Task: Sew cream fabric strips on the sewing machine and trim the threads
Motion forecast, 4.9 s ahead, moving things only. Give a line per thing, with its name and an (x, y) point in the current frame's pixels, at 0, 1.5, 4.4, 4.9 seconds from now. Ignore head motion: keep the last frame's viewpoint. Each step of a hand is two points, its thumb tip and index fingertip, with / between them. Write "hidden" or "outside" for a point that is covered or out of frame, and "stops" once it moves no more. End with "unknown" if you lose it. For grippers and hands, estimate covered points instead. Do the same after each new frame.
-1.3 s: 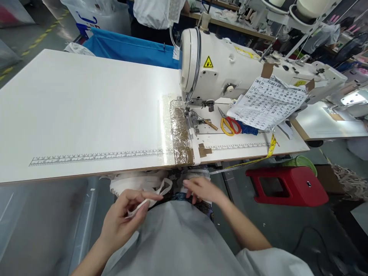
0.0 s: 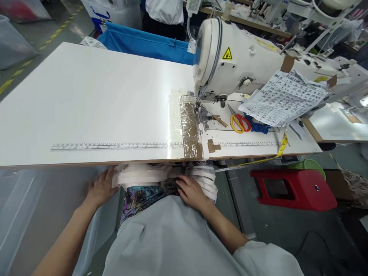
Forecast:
cream fabric strip: hidden (148, 137) (186, 142) (204, 156)
left hand: (116, 178)/(114, 167) (63, 134)/(72, 133) unknown
right hand: (179, 189)/(174, 182) (260, 134)/(252, 133) (228, 153)/(226, 143) (226, 161)/(222, 156)

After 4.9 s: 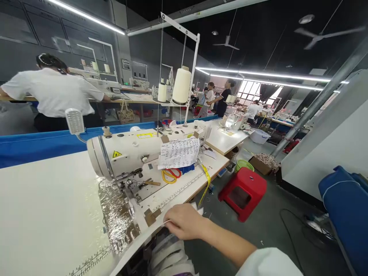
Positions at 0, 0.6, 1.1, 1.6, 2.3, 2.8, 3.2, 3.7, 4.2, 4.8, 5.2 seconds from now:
cream fabric strip: (141, 241) outside outside outside outside outside outside outside outside outside outside
right hand: (166, 226)/(162, 223) (128, 269)/(131, 275) outside outside outside outside outside outside/(142, 275) (142, 260)/(158, 258) outside (167, 180)/(167, 176)

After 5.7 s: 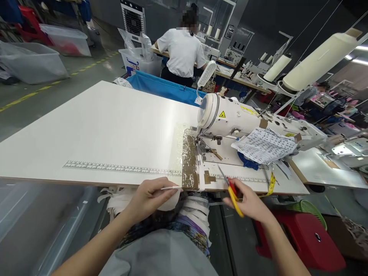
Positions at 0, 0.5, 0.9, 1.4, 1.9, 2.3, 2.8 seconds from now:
red and yellow handled scissors: (232, 191) (202, 201) (201, 201) (198, 202) (196, 203) (201, 203) (213, 197)
cream fabric strip: (169, 199) (162, 214) (161, 214) (163, 215) (165, 216) (165, 215) (164, 211)
left hand: (176, 189)/(181, 192) (173, 198)/(171, 208) (172, 200)/(167, 210) (173, 206)/(170, 211) (176, 207)/(172, 212) (176, 203)/(176, 209) (173, 197)/(174, 203)
right hand: (226, 193)/(230, 188) (199, 205)/(211, 199) (198, 204)/(209, 199) (196, 205)/(207, 200) (196, 208)/(206, 202) (194, 208)/(211, 204) (207, 198)/(219, 197)

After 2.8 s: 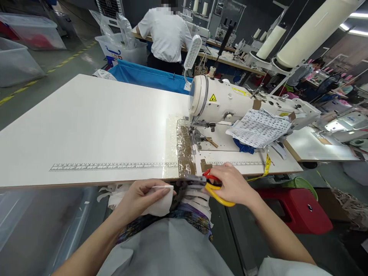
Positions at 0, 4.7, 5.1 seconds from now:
red and yellow handled scissors: (209, 184) (227, 144) (227, 144)
cream fabric strip: (160, 202) (207, 158) (170, 163)
right hand: (203, 185)/(215, 183) (230, 168)/(231, 159) (215, 176)/(214, 164)

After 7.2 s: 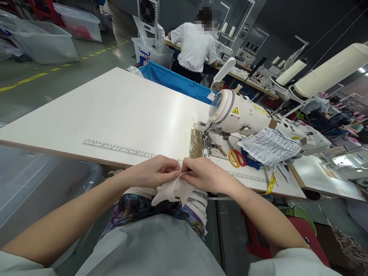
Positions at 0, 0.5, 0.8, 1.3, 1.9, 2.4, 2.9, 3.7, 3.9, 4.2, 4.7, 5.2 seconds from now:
cream fabric strip: (174, 191) (173, 193) (175, 194) (180, 203) (182, 200) (181, 193) (187, 200) (183, 200) (185, 199) (187, 191) (174, 186) (181, 180)
left hand: (183, 175)/(173, 182) (180, 181)/(170, 185) (187, 180)/(171, 182) (188, 186)/(176, 192) (180, 187)/(173, 194) (164, 182)/(164, 183) (154, 187)/(149, 191) (152, 179)/(156, 179) (153, 177)/(154, 179) (155, 167)/(153, 171) (167, 151)/(167, 157) (193, 176)/(191, 180)
right hand: (184, 175)/(186, 177) (185, 178)/(189, 180) (188, 178)/(191, 181) (185, 184)/(192, 185) (192, 188)/(198, 192) (203, 185)/(207, 193) (215, 199)/(220, 208) (219, 208)/(225, 214) (219, 202)/(226, 210) (218, 197)/(220, 204) (189, 200)/(186, 204) (236, 159)/(237, 158)

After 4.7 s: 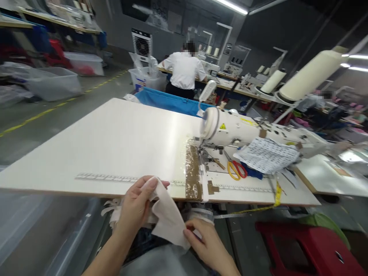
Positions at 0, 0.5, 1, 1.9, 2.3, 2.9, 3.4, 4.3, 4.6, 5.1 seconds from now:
red and yellow handled scissors: (235, 168) (233, 167) (211, 219) (203, 217) (203, 219) (203, 225) (201, 226) (197, 227) (200, 225) (234, 171)
cream fabric strip: (168, 215) (173, 208) (174, 218) (171, 221) (170, 223) (174, 230) (176, 232) (176, 237) (176, 236) (159, 228)
left hand: (156, 178)/(158, 183) (185, 201)/(185, 205) (184, 212)/(181, 218) (180, 216)/(176, 222) (179, 216)/(175, 224) (181, 224)/(173, 233) (183, 225)/(174, 235) (186, 229)/(173, 240) (185, 228)/(177, 240) (165, 227)/(166, 226)
right hand: (187, 228)/(185, 232) (235, 171)/(236, 170) (207, 229)/(217, 220) (209, 220)/(213, 217) (208, 221)/(213, 220) (204, 227)/(215, 225) (203, 232)/(212, 226) (199, 230)/(209, 225) (201, 228)/(213, 226) (237, 176)/(238, 177)

